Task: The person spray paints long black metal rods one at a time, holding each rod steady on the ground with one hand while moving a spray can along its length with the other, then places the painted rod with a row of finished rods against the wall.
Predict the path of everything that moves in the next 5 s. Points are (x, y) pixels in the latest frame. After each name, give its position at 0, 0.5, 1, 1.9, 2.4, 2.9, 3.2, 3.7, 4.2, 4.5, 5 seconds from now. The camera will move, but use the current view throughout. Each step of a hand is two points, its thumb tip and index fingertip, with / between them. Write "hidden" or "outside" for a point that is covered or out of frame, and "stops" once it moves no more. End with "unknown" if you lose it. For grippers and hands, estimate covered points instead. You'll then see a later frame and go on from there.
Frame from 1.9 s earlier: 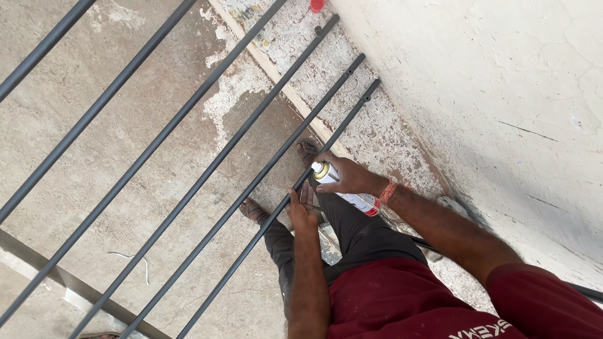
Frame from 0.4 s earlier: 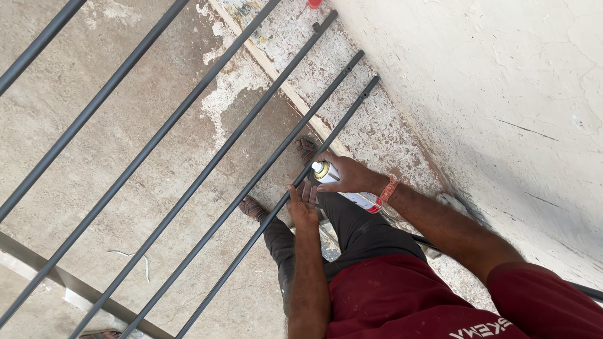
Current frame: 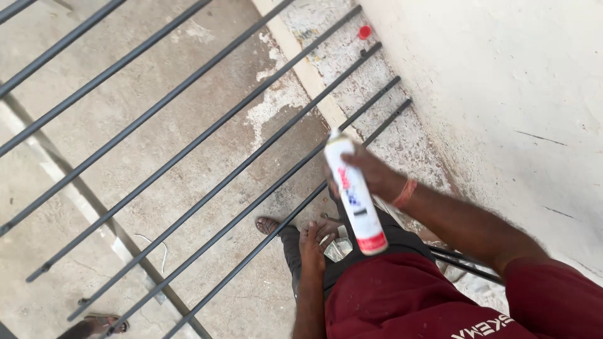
white spray paint can: (355, 195) outside outside outside outside outside outside outside outside outside outside
long black metal rod: (460, 257) (460, 257) (460, 257) (460, 257) (460, 257) (466, 254) (430, 256) outside outside outside outside
left hand: (311, 220)/(315, 219) outside/(235, 328) outside (379, 266)/(390, 262) (522, 290)/(528, 244) (518, 262)/(508, 236) (417, 277)/(411, 267) outside outside outside outside
right hand: (349, 145)/(329, 136) outside outside outside outside outside outside outside outside outside outside

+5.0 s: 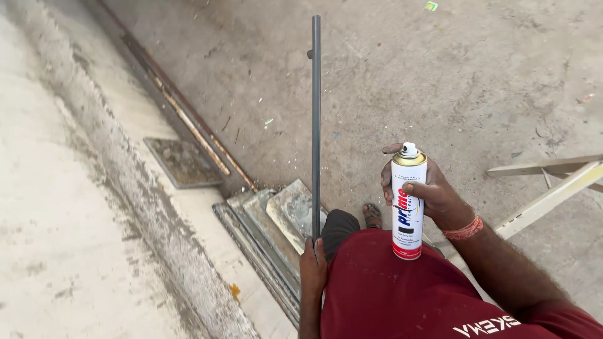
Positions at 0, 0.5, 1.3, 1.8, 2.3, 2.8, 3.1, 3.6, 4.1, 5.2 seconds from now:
white spray paint can: (408, 203) (407, 97) outside outside outside outside outside outside outside outside
long black metal rod: (317, 165) (410, 70) (515, 88) outside outside outside outside outside outside outside
left hand: (318, 240)/(321, 245) (338, 121)/(326, 138) (445, 66)/(424, 64) (591, 72)/(572, 60) outside outside outside outside outside outside
right hand: (405, 187)/(387, 149) (372, 107)/(373, 68) outside outside outside outside outside outside outside outside

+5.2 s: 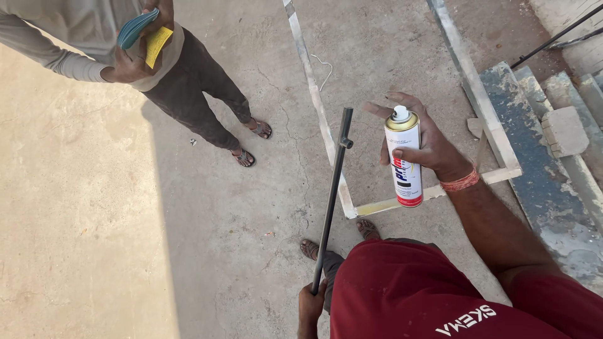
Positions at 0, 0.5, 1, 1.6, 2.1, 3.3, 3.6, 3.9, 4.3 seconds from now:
white spray paint can: (404, 158) (409, 157) (411, 166) (434, 202) (406, 218) outside outside outside outside
long black metal rod: (332, 202) (343, 213) (347, 220) (331, 216) (315, 167) (381, 197) (395, 202) (392, 208) (403, 205)
left hand: (325, 280)/(321, 295) (326, 286)/(321, 301) (325, 287)/(321, 302) (326, 288)/(317, 303) (314, 268)/(313, 274) (327, 247)/(321, 261) (332, 237)/(325, 247) (332, 231)/(324, 235) (341, 227)/(331, 229)
right hand: (394, 154)/(390, 92) (389, 168)/(381, 107) (403, 187)/(389, 131) (453, 169)/(428, 131) (407, 180)/(389, 153) (576, 162)/outside (601, 214)/outside (598, 241)/outside (585, 239)/outside

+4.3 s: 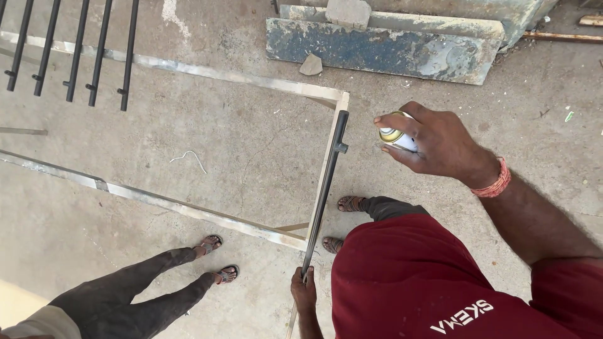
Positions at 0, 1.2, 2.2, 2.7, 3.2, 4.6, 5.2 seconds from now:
white spray paint can: (403, 137) (362, 140) (361, 159) (389, 129) (389, 153) (373, 174) (347, 198)
long black metal rod: (323, 198) (319, 186) (319, 184) (318, 200) (315, 205) (311, 209) (306, 212)
left hand: (311, 267)/(308, 275) (316, 266)/(316, 276) (312, 267)/(320, 284) (314, 264)/(317, 273) (317, 259)/(316, 265) (319, 263)/(317, 270) (312, 262)/(313, 269)
right hand: (386, 150)/(383, 115) (347, 151)/(338, 125) (351, 166)/(340, 141) (375, 143)/(366, 112) (354, 163)/(334, 144) (346, 191)/(323, 178) (339, 210)/(320, 191)

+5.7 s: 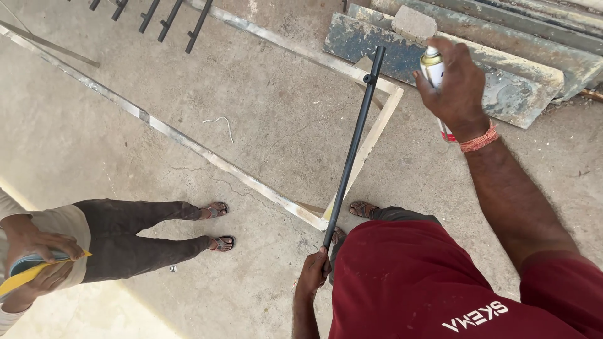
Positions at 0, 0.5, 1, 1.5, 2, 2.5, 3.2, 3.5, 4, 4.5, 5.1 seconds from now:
white spray paint can: (439, 92) (403, 200) (411, 146) (401, 149) (359, 243) (433, 123) (399, 123) (407, 128) (367, 148) (384, 135) hidden
long black metal rod: (350, 160) (334, 148) (314, 190) (313, 201) (314, 203) (312, 202) (304, 199) (307, 200) (314, 176) (331, 164) (327, 172)
left hand: (321, 245)/(324, 269) (298, 251)/(299, 271) (281, 276)/(279, 294) (278, 286)/(274, 303) (280, 286)/(274, 301) (278, 289)/(272, 303) (277, 287)/(268, 298) (275, 290)/(275, 293) (271, 288)/(278, 299) (276, 287)/(282, 296) (277, 288)/(282, 296)
right hand: (412, 75)/(432, 48) (382, 188)/(394, 160) (386, 130)/(401, 111) (381, 144)/(387, 122) (334, 247)/(317, 225) (407, 102)/(425, 82) (373, 105)/(387, 86) (383, 106)/(398, 83) (350, 152)/(349, 123) (370, 142)/(368, 112) unknown

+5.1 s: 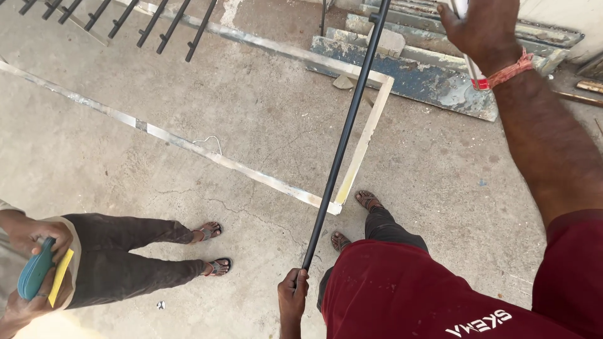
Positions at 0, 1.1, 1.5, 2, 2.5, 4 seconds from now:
white spray paint can: hidden (417, 112) (382, 201) (409, 107) (399, 117) (424, 52)
long black metal rod: (342, 146) (327, 148) (327, 147) (337, 152) (330, 173) (323, 180)
left hand: (303, 269)/(308, 279) (307, 250)/(311, 266) (307, 249)/(313, 266) (310, 255)/(318, 273) (314, 257)/(309, 262) (304, 259)/(296, 261)

